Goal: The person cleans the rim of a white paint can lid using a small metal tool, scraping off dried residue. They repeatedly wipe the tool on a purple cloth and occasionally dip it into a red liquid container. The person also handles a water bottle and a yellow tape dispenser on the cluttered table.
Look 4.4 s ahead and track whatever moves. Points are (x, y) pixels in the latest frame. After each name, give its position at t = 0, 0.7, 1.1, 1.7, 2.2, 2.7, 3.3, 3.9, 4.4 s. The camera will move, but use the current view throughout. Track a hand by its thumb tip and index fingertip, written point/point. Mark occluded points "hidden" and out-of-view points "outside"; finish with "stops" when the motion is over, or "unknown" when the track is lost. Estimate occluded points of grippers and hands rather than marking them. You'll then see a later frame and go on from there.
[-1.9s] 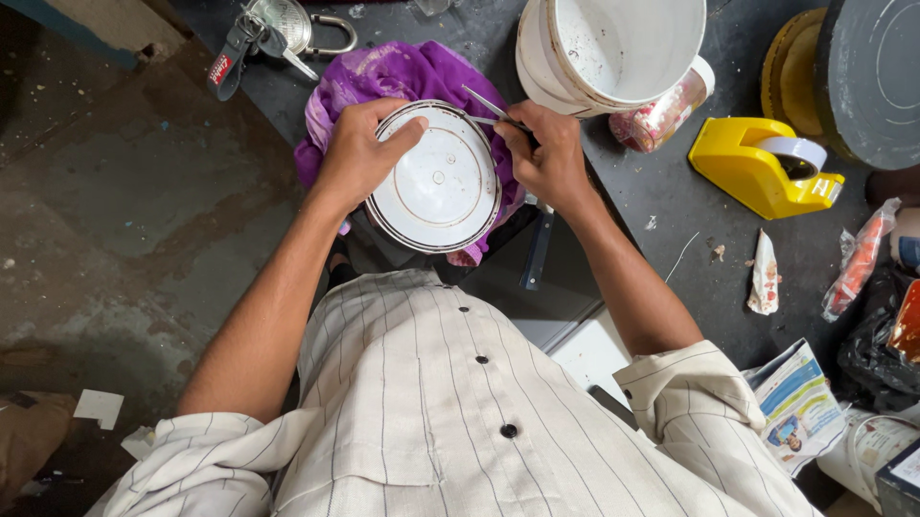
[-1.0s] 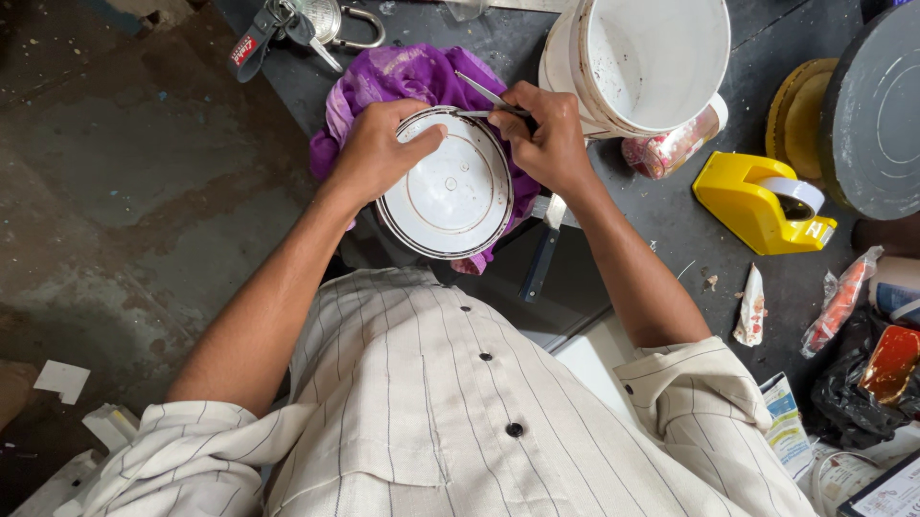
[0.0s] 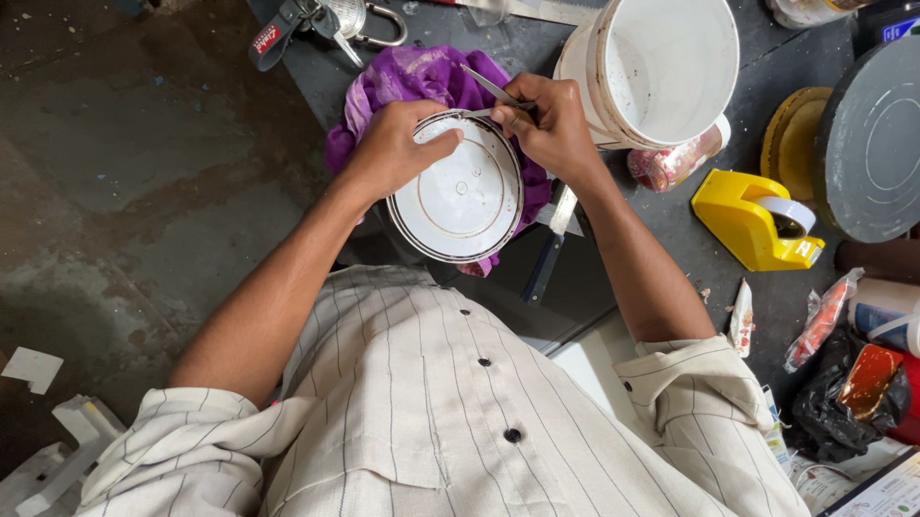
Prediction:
round white plastic lid: (457, 187) (457, 187) (456, 190) (455, 192) (456, 193) (459, 189) (466, 185) (466, 204) (466, 204)
small metal scissors with red handles: (517, 106) (511, 97) (505, 99) (498, 97) (497, 100) (572, 113) (552, 235) (568, 267) (556, 258)
left hand: (460, 138)/(458, 130) (459, 140)/(456, 129) (458, 140)/(455, 130) (457, 142)/(448, 140) (459, 145)/(456, 129) (461, 142)/(452, 128) (465, 132)/(454, 96) (490, 177)/(480, 144) (498, 229)/(505, 193)
right hand: (493, 110)/(502, 115) (483, 105)/(496, 109) (481, 107)/(492, 109) (473, 106)/(483, 109) (470, 103)/(486, 114) (541, 110)/(547, 122) (564, 228)/(557, 214) (547, 257)/(553, 237) (540, 248)/(539, 232)

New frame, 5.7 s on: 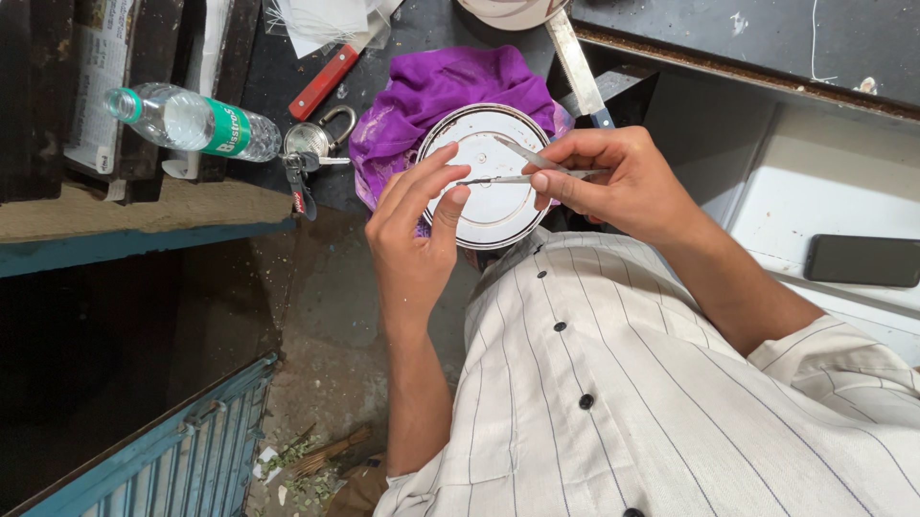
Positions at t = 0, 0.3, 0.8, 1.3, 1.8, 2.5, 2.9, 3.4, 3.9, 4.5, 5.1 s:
small metal scissors with red handles: (561, 171) (562, 172) (566, 174) (565, 178) (629, 126) (587, 197) (563, 221) (570, 207) (598, 194) outside outside
left hand: (469, 184)/(464, 167) (504, 196)/(485, 168) (490, 184)/(486, 171) (489, 198)/(486, 184) (421, 199)/(429, 186) (458, 230)/(456, 138) (509, 247)/(490, 138) (509, 221)/(462, 140) (487, 199)/(445, 144) (454, 167)/(418, 141) (453, 170)/(412, 145)
right hand: (541, 180)/(529, 169) (540, 181)/(530, 171) (542, 183)/(530, 172) (542, 189)/(532, 177) (604, 126)/(599, 119) (565, 204)/(554, 195) (523, 247)/(507, 227) (529, 221)/(518, 205) (569, 211)/(561, 203) outside outside

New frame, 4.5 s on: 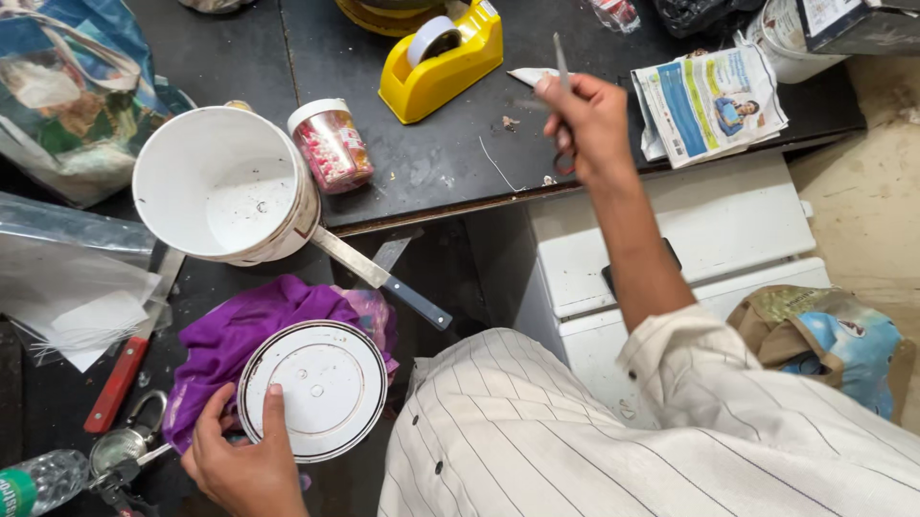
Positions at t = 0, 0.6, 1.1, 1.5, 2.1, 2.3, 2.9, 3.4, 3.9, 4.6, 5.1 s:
round white plastic lid: (313, 391) (312, 395) (318, 393) (276, 396) (286, 413) (271, 420) (281, 421) (277, 419) (261, 424) (210, 429) (182, 418)
small metal scissors with red handles: (565, 103) (585, 104) (578, 126) (491, 180) (357, 325) (356, 330) (336, 343) (350, 326) (345, 332) (324, 348) (321, 368)
left hand: (279, 393)/(231, 391) (281, 395)/(231, 394) (250, 393)/(236, 390) (181, 424)/(194, 419) (220, 421)/(230, 430) (202, 438)/(217, 448) (220, 434)/(228, 458) (219, 433)/(231, 456) (176, 454)/(199, 475) (107, 490)/(143, 496) (70, 494)/(117, 486)
right hand: (543, 91)/(544, 99) (573, 86)/(575, 87) (590, 90)/(591, 98) (488, 167)/(491, 164) (345, 340)/(339, 327) (339, 343)/(333, 332) (321, 356)/(301, 351) (368, 341)/(330, 333) (359, 343)/(327, 339) (343, 363)/(305, 355) (332, 376)/(310, 373)

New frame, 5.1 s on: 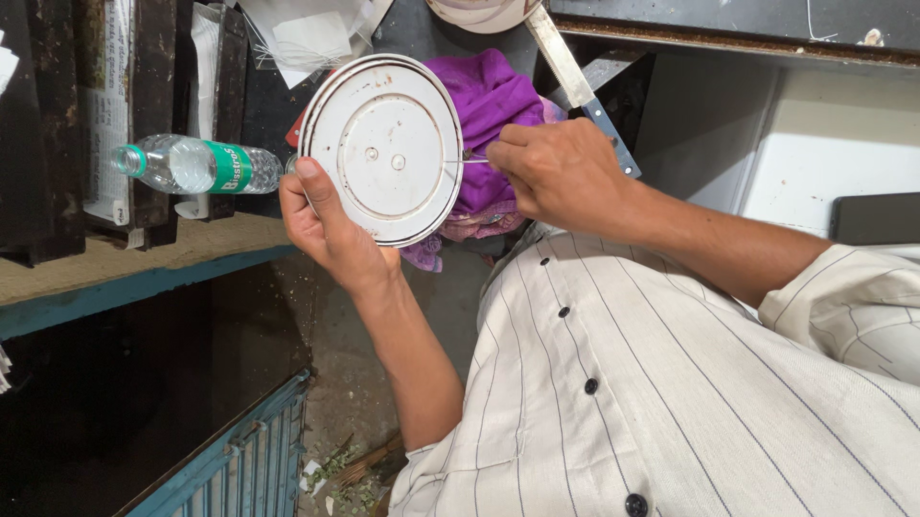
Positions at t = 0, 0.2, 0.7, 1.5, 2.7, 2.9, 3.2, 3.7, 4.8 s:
round white plastic lid: (382, 151) (382, 147) (372, 132) (405, 148) (434, 143) stops
small metal scissors with red handles: (510, 161) (506, 169) (495, 203) (563, 157) (580, 165) (634, 123) (684, 93) (904, 33) outside
left hand: (301, 170)/(328, 184) (300, 173)/(331, 180) (293, 185)/(326, 190) (360, 166)/(330, 167) (487, 178)/(479, 169) (475, 158)/(461, 137) (623, 103)/(630, 73) outside outside
right hand: (517, 173)/(498, 160) (508, 178)/(492, 168) (479, 210)/(473, 203) (542, 161)/(536, 171) (561, 173)/(553, 164) (599, 134)/(590, 130) (660, 101)/(647, 106) (880, 11)/(849, 17) outside

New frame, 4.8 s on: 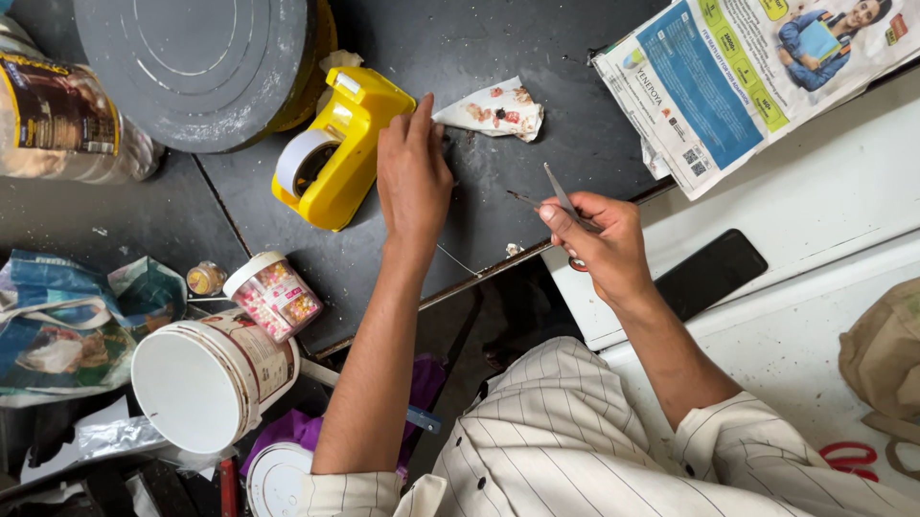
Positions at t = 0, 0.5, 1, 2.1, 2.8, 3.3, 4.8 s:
round white plastic lid: (290, 485) (290, 485) (303, 486) outside outside outside outside
small metal scissors with red handles: (574, 217) (546, 255) (460, 351) outside outside outside outside
left hand: (431, 137)/(429, 101) (394, 209)/(393, 171) (267, 475)/(243, 462) outside outside outside outside
right hand: (547, 213)/(541, 212) (525, 254)/(521, 251) (440, 350)/(443, 344) outside outside outside outside

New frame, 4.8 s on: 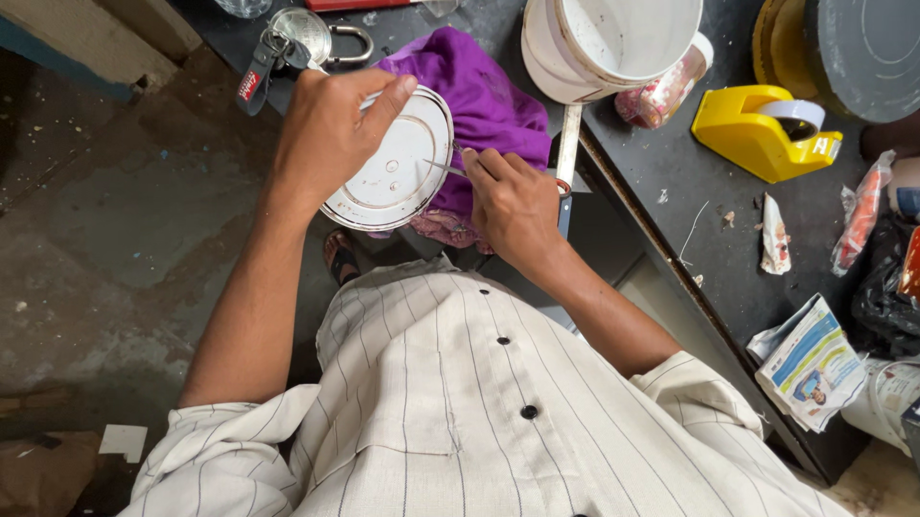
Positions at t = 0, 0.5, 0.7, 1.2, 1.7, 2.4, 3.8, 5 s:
round white plastic lid: (385, 158) (375, 167) (372, 169) (437, 106) (419, 121) (419, 118) (417, 92) (417, 92)
small metal scissors with red handles: (483, 178) (464, 191) (462, 188) (521, 133) (496, 142) (468, 174) (574, 238) (768, 310)
left hand: (413, 80)/(403, 83) (362, 82)/(356, 106) (342, 82)/(340, 109) (448, 58)/(418, 51) (400, 77)/(376, 87) (369, 72)/(355, 82) (493, 175)/(481, 119) (619, 228)/(629, 220)
right hand: (483, 191)/(468, 153) (462, 190)/(450, 173) (458, 182)/(448, 168) (512, 127)/(506, 112) (488, 137)/(484, 121) (459, 173)/(459, 163) (548, 235)/(549, 208) (744, 290)/(749, 284)

